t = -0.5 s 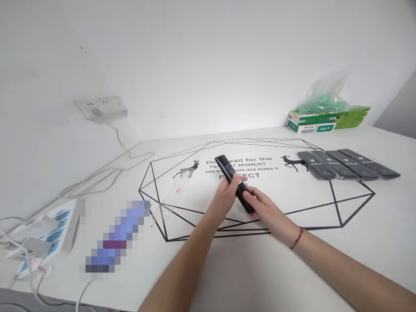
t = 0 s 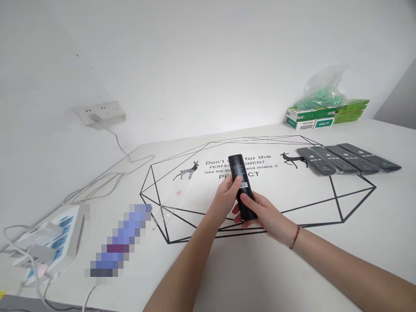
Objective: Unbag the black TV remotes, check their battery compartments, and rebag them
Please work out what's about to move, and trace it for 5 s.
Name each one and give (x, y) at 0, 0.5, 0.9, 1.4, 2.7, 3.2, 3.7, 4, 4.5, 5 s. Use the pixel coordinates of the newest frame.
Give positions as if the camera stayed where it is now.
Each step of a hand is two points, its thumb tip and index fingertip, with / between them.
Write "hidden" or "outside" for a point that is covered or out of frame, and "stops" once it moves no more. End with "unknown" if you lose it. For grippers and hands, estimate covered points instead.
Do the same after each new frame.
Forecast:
black TV remote: (242, 185) (228, 179) (203, 184) (203, 186) (191, 192) (191, 192) (190, 188) (191, 188) stops
black battery cover: (247, 206) (238, 198) (235, 201) (234, 208) (187, 222) (185, 222) (182, 217) stops
left hand: (242, 177)/(245, 184) (227, 170)/(227, 168) (203, 175)/(200, 168) (205, 184)/(201, 179) (195, 189)/(194, 183) stops
right hand: (240, 194)/(234, 201) (236, 199)/(236, 205) (236, 200)/(236, 208) (234, 211)/(239, 218) (188, 240)/(184, 223) (183, 254)/(183, 231) (182, 246)/(182, 223) (182, 244)/(180, 224) (302, 170)/(308, 161) (310, 172)/(322, 168)

